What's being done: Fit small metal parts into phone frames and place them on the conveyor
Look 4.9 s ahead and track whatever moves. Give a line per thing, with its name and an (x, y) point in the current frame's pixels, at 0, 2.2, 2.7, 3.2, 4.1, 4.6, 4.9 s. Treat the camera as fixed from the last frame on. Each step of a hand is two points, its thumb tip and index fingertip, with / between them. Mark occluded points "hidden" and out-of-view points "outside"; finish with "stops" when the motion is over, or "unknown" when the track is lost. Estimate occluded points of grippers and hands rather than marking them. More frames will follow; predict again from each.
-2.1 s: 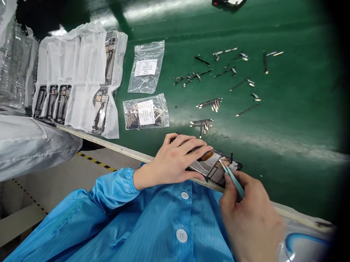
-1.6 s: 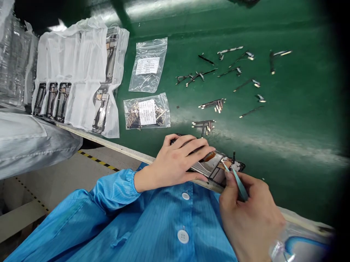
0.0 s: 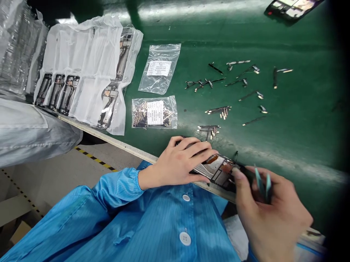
black phone frame with orange flex cable: (214, 170) (214, 167) (217, 167) (209, 164) stops
black phone frame with silver plate: (293, 8) (293, 8) (293, 8) (293, 8) outside outside outside
left hand: (212, 181)/(215, 151) (207, 174)/(222, 154) (203, 168)/(222, 154) (294, 207)/outside unknown

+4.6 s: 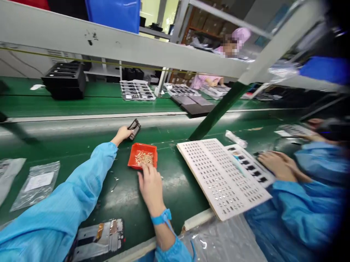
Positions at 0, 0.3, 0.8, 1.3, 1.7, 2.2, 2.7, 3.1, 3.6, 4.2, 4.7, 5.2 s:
black phone frame with silver plate: (133, 130) (124, 134) (109, 179) (95, 173) (98, 180) (93, 179) (94, 180) (92, 181) (90, 181) (83, 183) (98, 199) (149, 202)
left hand: (137, 125)/(135, 126) (120, 140)/(118, 137) (89, 194)/(98, 173) (64, 182)/(76, 172) (68, 187)/(79, 172) (69, 185)/(78, 171) (70, 186)/(79, 172) (69, 186)/(79, 172) (71, 186)/(80, 172) (68, 184)/(76, 173) (91, 189)/(97, 184) (124, 201)/(133, 193)
right hand: (142, 172)/(141, 165) (160, 170)/(162, 166) (141, 181)/(142, 175) (107, 180)/(106, 179) (125, 185)/(123, 179) (120, 184)/(120, 182) (120, 176)/(123, 177) (121, 173)/(122, 173) (120, 177)/(118, 176) (95, 196)/(96, 187) (116, 221)/(120, 226) (138, 197)/(141, 197)

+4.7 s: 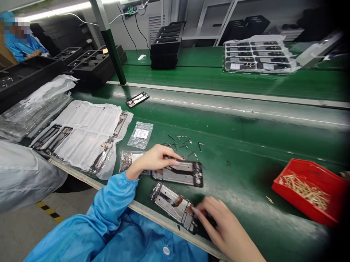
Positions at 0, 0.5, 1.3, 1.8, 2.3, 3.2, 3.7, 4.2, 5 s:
black phone frame with silver plate: (177, 172) (242, 219) stops
thin black metal strip with contacts: hidden hidden (184, 161) (176, 162) (187, 169) (193, 195) (202, 208) (204, 200) (203, 204)
left hand: (181, 163)/(184, 161) (209, 194)/(223, 194) (179, 158)/(176, 162) (175, 154)/(173, 160) (188, 172)/(193, 163) (198, 200)/(192, 199) (212, 220)/(205, 224) (206, 210)/(206, 210) (208, 210)/(203, 189)
right hand: (199, 209)/(200, 214) (236, 207)/(236, 208) (186, 161)/(186, 164) (180, 168)/(177, 167) (190, 172)/(185, 172) (300, 221)/(292, 202) (207, 210)/(201, 206) (227, 211)/(221, 201) (221, 213)/(216, 206)

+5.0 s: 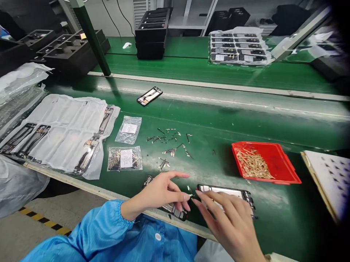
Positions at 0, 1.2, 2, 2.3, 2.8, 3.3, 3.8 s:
black phone frame with orange flex cable: (166, 199) (168, 196) (168, 199) (168, 198) (168, 198) (175, 203) (178, 207)
thin black metal strip with contacts: (191, 193) (180, 193) (179, 192) (180, 192) (178, 192) hidden hidden
left hand: (195, 199)/(191, 178) (165, 211)/(170, 184) (164, 209)/(169, 203) (164, 209)/(169, 203) (165, 209)/(171, 193) (170, 216)/(172, 194) (177, 225)/(179, 181)
right hand: (207, 199)/(203, 193) (183, 193)/(182, 196) (183, 193)/(182, 196) (184, 194)/(182, 197) (183, 195)/(182, 196) (185, 200)/(184, 196) (189, 197)/(187, 191)

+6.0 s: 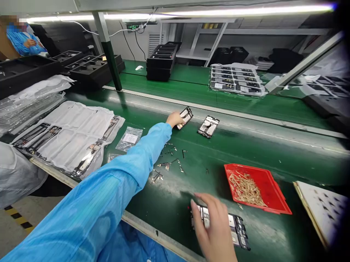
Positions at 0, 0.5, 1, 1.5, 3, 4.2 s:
black phone frame with silver plate: (184, 118) (146, 203) (148, 208) stops
thin black metal strip with contacts: hidden hidden (161, 174) (160, 175) (175, 202) (177, 209)
left hand: (187, 124)/(181, 117) (143, 200)/(153, 191) (159, 173)/(156, 172) (159, 170)/(156, 172) (178, 210)/(176, 200) (147, 202)/(147, 199)
right hand: (192, 204)/(193, 196) (166, 167)/(164, 169) (162, 174)/(163, 177) (163, 176)/(162, 177) unknown

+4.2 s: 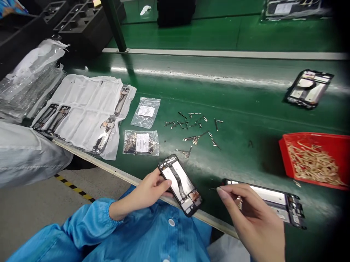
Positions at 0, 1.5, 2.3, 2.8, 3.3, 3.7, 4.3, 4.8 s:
black phone frame with silver plate: (179, 185) (183, 193) (198, 202) (186, 196) stops
thin black metal strip with contacts: (214, 189) hidden (207, 190) (202, 191) (206, 194) (198, 191) stops
left hand: (177, 182)/(174, 177) (179, 207)/(184, 177) (189, 213)/(199, 183) (180, 205)/(191, 179) stops

